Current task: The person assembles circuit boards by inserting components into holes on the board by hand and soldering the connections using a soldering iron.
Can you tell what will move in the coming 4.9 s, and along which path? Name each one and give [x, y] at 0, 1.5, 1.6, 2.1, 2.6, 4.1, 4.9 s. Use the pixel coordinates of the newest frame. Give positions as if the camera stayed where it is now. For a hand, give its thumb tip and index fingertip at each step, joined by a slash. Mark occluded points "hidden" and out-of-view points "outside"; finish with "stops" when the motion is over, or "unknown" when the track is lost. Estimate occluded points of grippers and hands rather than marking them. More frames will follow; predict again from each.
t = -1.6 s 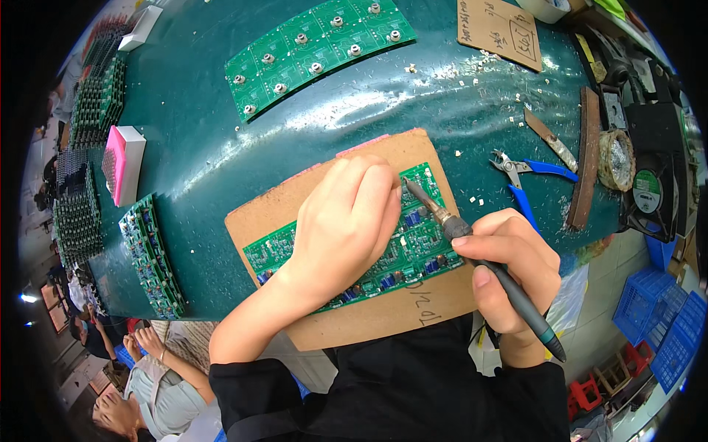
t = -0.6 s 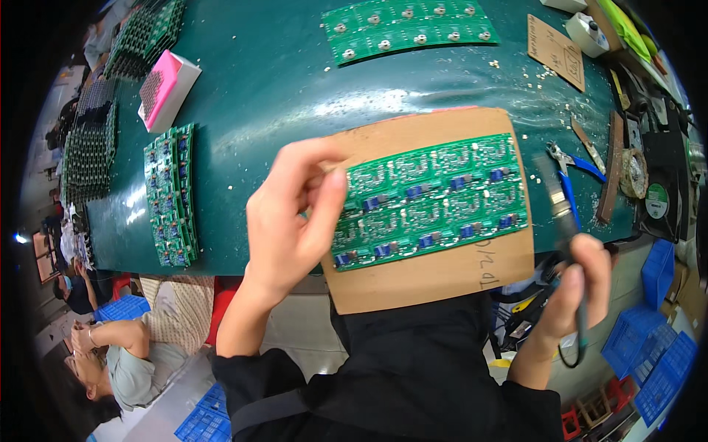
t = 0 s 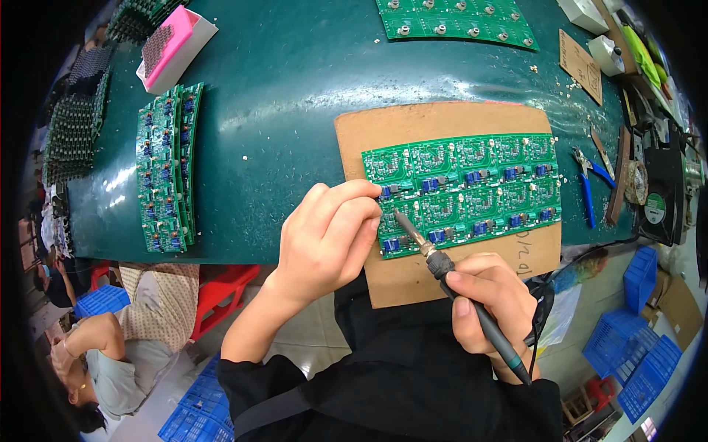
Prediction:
soldering iron: [459, 290] [498, 280] [496, 280] [503, 279] [540, 276] [560, 260] [577, 249]
left hand: [369, 215]/[370, 209] [415, 210]/[422, 203] [417, 208]/[423, 203] [417, 208]/[426, 201] [447, 208]/[458, 197] [489, 193]/[502, 186] [484, 193]/[501, 186]
right hand: [455, 295]/[453, 274] [491, 288]/[495, 266] [489, 289]/[492, 265] [497, 287]/[499, 265] [536, 286]/[542, 265] [553, 271]/[559, 250] [573, 262]/[574, 243]

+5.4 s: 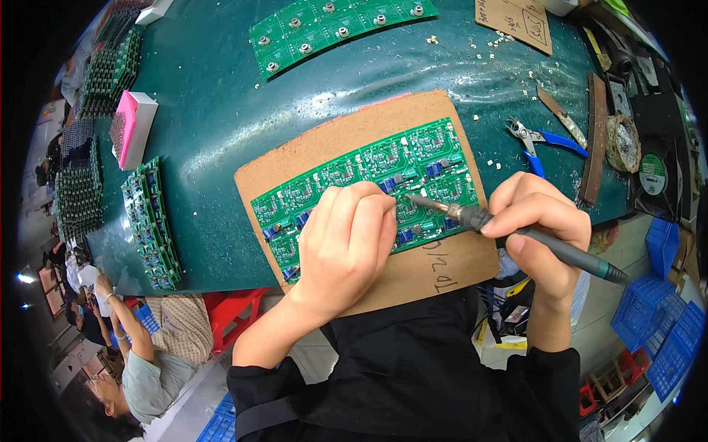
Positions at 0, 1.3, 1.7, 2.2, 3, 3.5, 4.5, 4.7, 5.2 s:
soldering iron: [509, 228] [527, 265] [509, 258] [520, 251] [485, 270] [607, 207] [562, 258] [528, 289] [500, 295]
green circuit board panel: [371, 198] [371, 198] [371, 198] [371, 198] [371, 198] [371, 198] [340, 244] [332, 247] [290, 286]
left hand: [379, 209]/[385, 202] [421, 199]/[429, 191] [421, 195]/[428, 190] [425, 193]/[432, 187] [381, 212]/[379, 209] [379, 213]/[380, 209] [244, 219]/[235, 213] [249, 217]/[243, 208] [197, 259]/[193, 245]
right hand: [507, 245]/[492, 228] [526, 279]/[527, 256] [508, 267]/[504, 246] [523, 261]/[518, 242] [480, 285]/[484, 263] [600, 208]/[605, 189] [445, 300]/[490, 281] [404, 310]/[434, 311] [378, 314]/[383, 341]

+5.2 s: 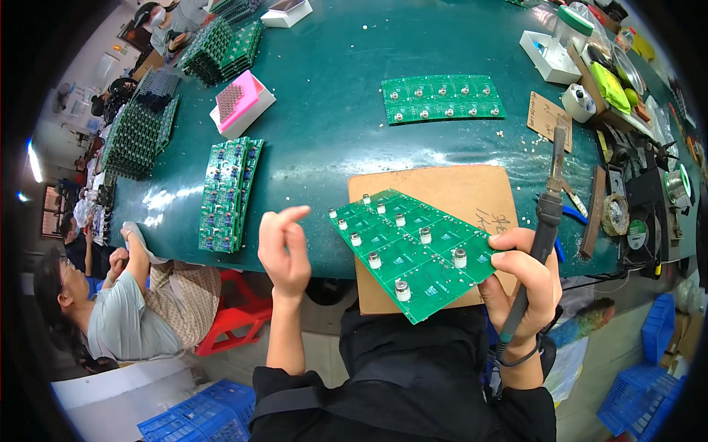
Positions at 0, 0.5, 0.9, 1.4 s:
soldering iron: [544, 232] [540, 224] [568, 224] [564, 224]
green circuit board panel: [408, 248] [411, 245] [403, 219] [188, 171]
left hand: [299, 224]/[303, 211] [356, 237]/[364, 215] [323, 233]/[326, 212] [186, 197]/[182, 187]
right hand: [471, 268]/[495, 253] [468, 265]/[493, 246] [509, 241]/[530, 223] [541, 231]/[542, 225]

